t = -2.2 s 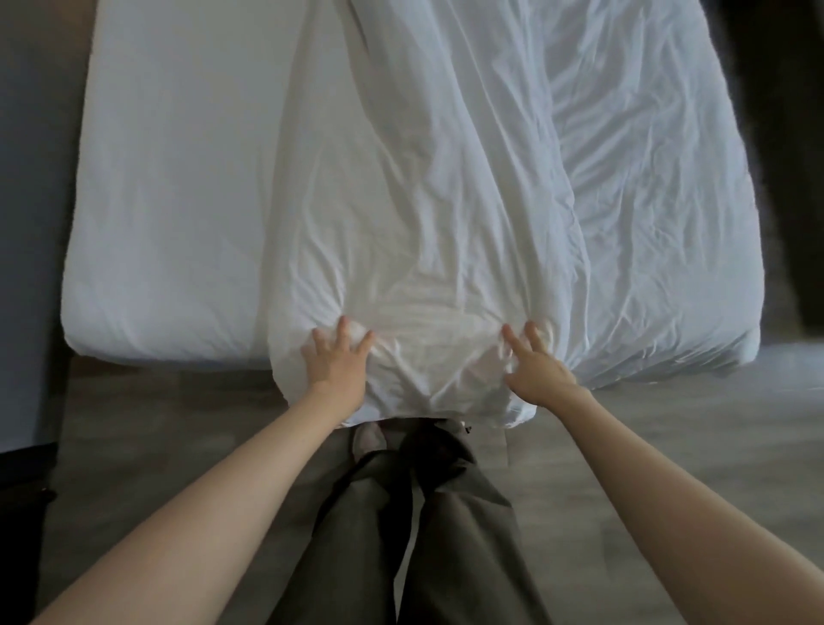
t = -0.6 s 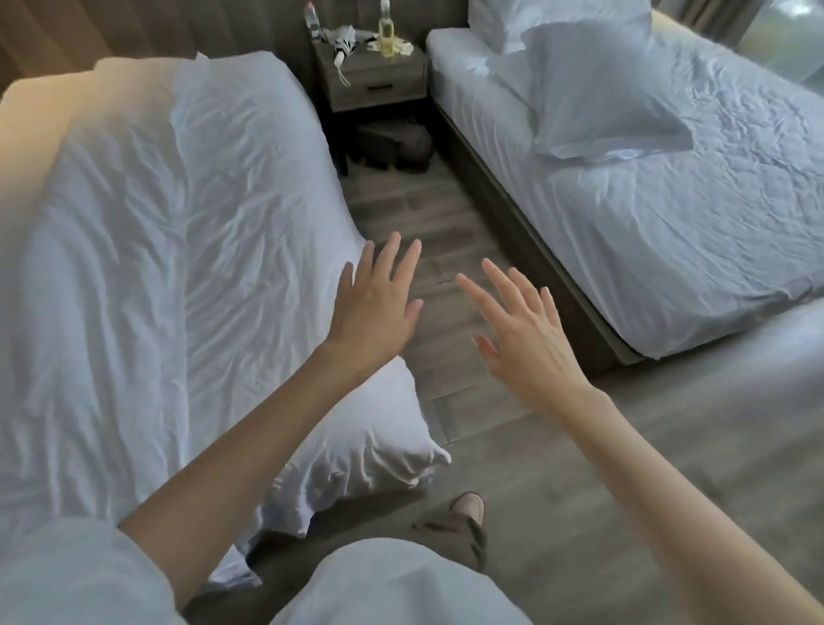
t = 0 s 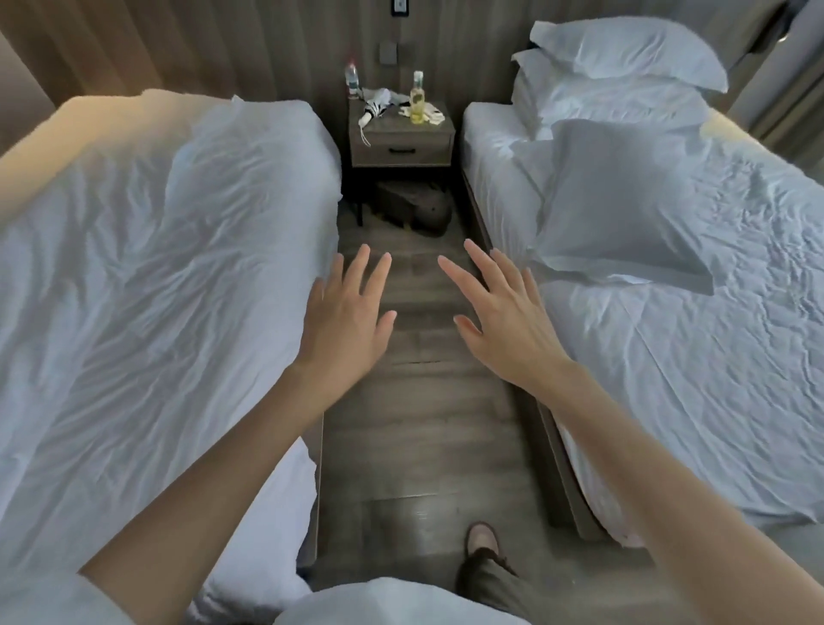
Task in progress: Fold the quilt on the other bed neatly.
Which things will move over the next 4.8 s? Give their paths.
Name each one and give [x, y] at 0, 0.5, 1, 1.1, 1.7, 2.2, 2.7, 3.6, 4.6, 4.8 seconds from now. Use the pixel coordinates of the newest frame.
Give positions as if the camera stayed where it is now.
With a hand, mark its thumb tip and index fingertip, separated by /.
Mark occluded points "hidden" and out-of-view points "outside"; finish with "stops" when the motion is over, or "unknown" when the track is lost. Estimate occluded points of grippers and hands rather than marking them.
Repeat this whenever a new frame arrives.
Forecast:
white quilt: [161, 335] [161, 335] [161, 335] [161, 335] [161, 335] [161, 335] [161, 335] [199, 188] [199, 178] [199, 175]
left hand: [391, 306]/[382, 250] [381, 208]/[353, 165] [324, 92]/[297, 59] [317, 74]/[292, 42] [272, 44]/[246, 22] [226, 57]/[201, 44] [199, 89]/[177, 82] [175, 152]/[161, 142] [214, 128]/[193, 131] [225, 132]/[201, 131]
right hand: [462, 314]/[448, 254] [445, 190]/[419, 148] [376, 86]/[351, 55] [366, 73]/[342, 44] [302, 37]/[279, 16] [260, 43]/[238, 29] [227, 64]/[207, 58] [216, 115]/[202, 120] [227, 120]/[214, 119] [243, 116]/[234, 109]

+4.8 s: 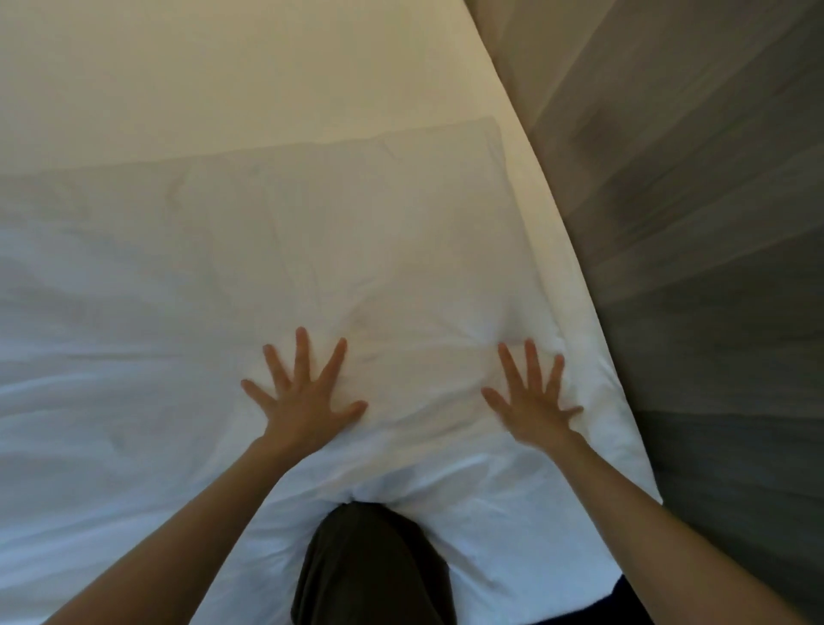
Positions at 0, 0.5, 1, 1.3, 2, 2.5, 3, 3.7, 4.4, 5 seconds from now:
white quilt: [270, 348] [251, 404] [251, 404] [251, 404] [325, 408] [317, 411] [267, 516] [160, 566] [79, 566] outside
left hand: [365, 398]/[336, 336] [338, 486]/[338, 417] outside/[418, 589] outside/[451, 585] [435, 607]/[438, 550] outside/[456, 593] outside outside outside outside
right hand: [483, 386]/[505, 344] [542, 508]/[559, 452] outside/[662, 610] outside/[648, 578] [575, 575]/[603, 525] outside/[575, 578] outside outside outside unknown

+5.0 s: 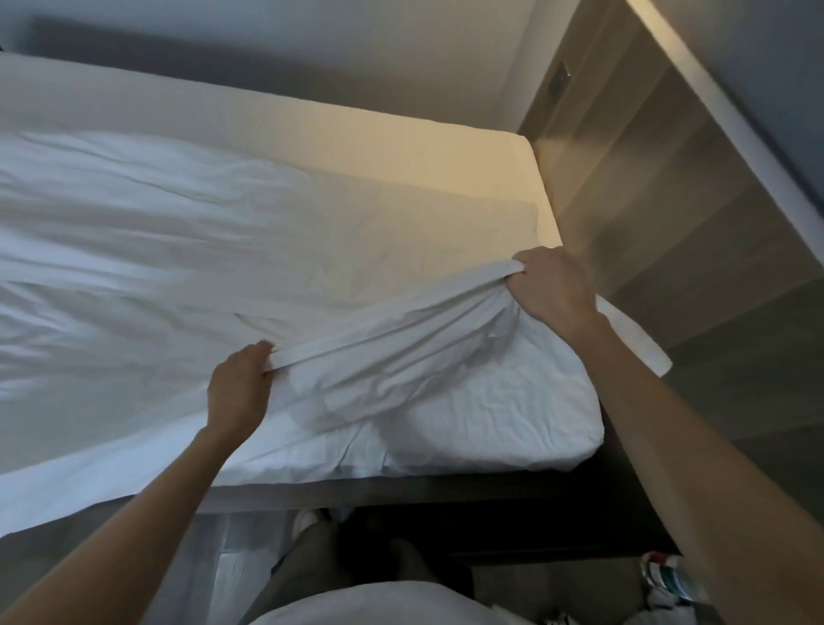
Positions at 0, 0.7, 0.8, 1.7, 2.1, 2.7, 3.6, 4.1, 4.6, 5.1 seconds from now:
white quilt: [257, 303] [292, 271] [303, 264] [340, 255] [341, 263] [359, 285] [387, 297] [398, 294] [394, 296] [403, 298]
left hand: [267, 367]/[269, 357] [295, 198]/[296, 200] [314, 184]/[315, 183] [386, 260]/[392, 246] [386, 332]/[389, 299] [372, 380]/[391, 331] [428, 375]/[415, 366] [464, 370]/[461, 342] [441, 340]/[440, 304] [465, 357]/[465, 334]
right hand: [519, 273]/[522, 289] [556, 262]/[555, 259] [561, 250]/[565, 247] [496, 315]/[535, 301] [524, 324]/[527, 333] [507, 329]/[533, 339] [543, 374]/[562, 372] [553, 371]/[560, 346] [486, 340]/[490, 315] [481, 379]/[481, 357]

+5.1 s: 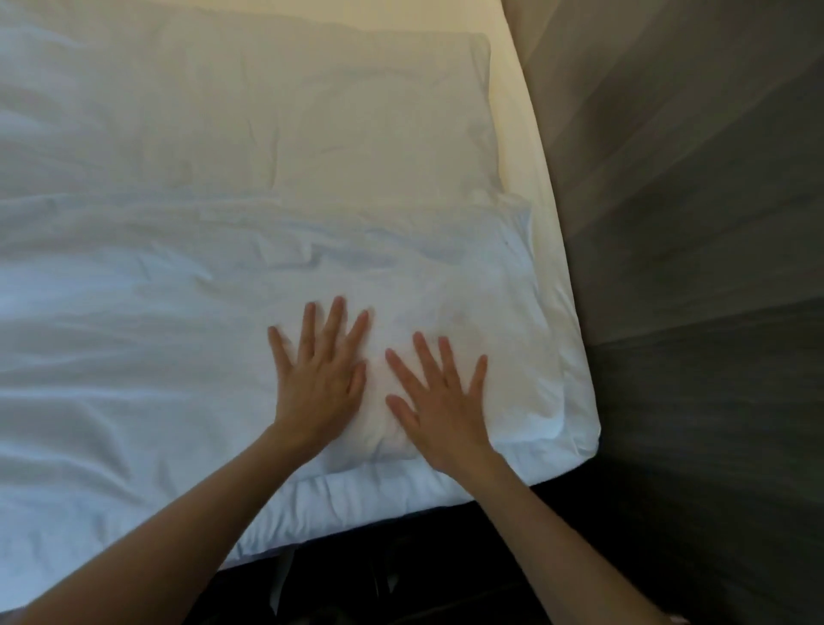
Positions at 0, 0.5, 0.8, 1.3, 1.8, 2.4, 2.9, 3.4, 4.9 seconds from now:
white quilt: [251, 251] outside stops
left hand: [360, 361]/[360, 314] [372, 393]/[365, 332] [180, 486]/[145, 381] unknown
right hand: [392, 397]/[394, 352] [481, 384]/[499, 331] [355, 468]/[349, 370] unknown

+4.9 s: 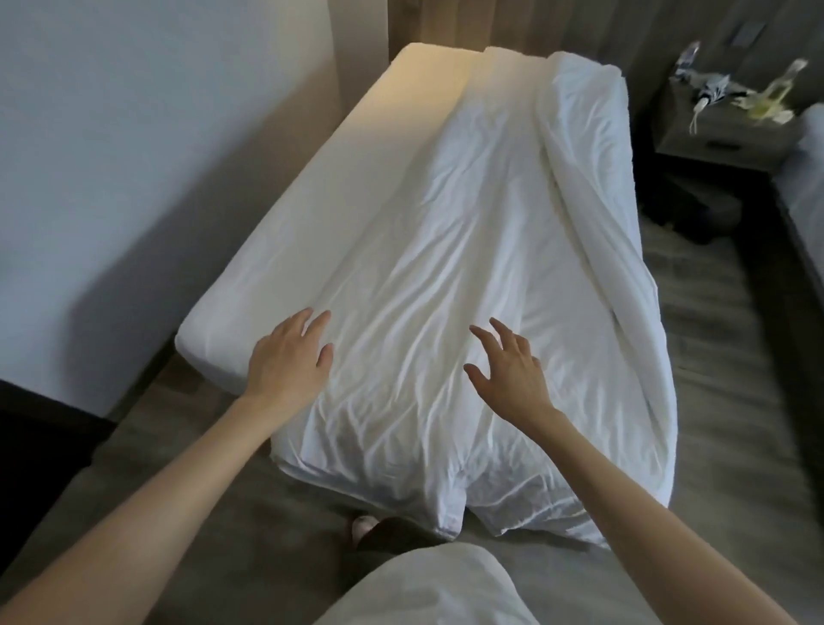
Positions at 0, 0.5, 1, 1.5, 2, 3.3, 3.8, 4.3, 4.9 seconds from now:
white quilt: [502, 283] [502, 283] [470, 309] [454, 291] [461, 295] [478, 276] [478, 276] [484, 305] [474, 305]
left hand: [329, 340]/[325, 306] [323, 297]/[324, 282] [364, 316]/[327, 295] [333, 272]/[347, 286] [331, 328]/[313, 343] [396, 338]/[417, 318] [545, 345]/[555, 327] [586, 358]/[595, 343] [564, 365]/[595, 354]
right hand: [467, 364]/[475, 325] [455, 371]/[485, 348] [455, 380]/[500, 366] [462, 331]/[466, 342] [452, 373]/[465, 395] [468, 398]/[489, 378] [647, 405]/[669, 390] [663, 423]/[670, 428] [587, 412]/[571, 397]

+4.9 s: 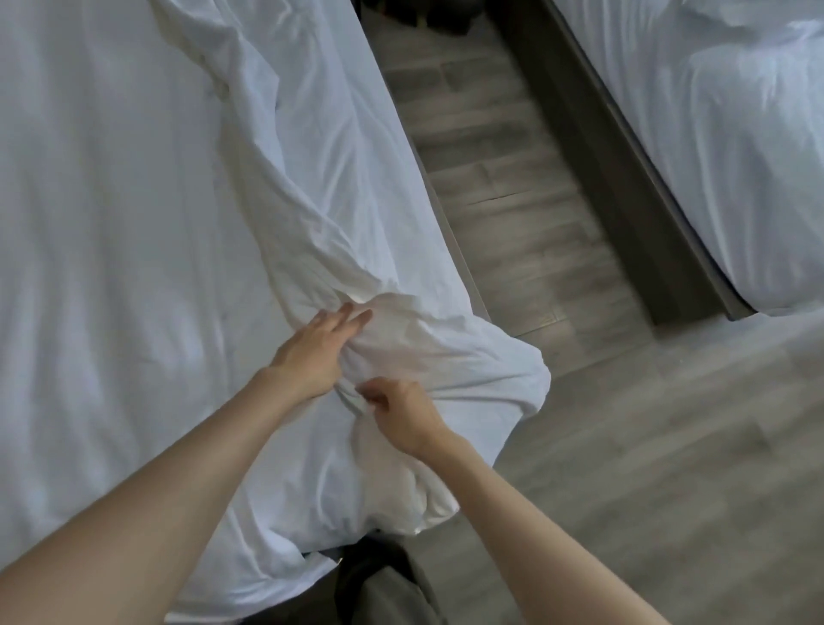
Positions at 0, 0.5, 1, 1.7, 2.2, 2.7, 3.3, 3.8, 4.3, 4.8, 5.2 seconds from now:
white quilt: [193, 283] [189, 301] [163, 309] [106, 381] [117, 387] [154, 425] [204, 467] [189, 452] [94, 302] stops
left hand: [328, 349]/[365, 302] [338, 346]/[362, 317] [360, 464]/[398, 450] outside/[76, 597] outside outside/[113, 617] outside outside outside outside unknown
right hand: [386, 405]/[360, 389] [474, 383]/[485, 367] [425, 588]/[438, 553] outside outside [391, 576]/[396, 563] [402, 589]/[394, 595] outside outside outside unknown

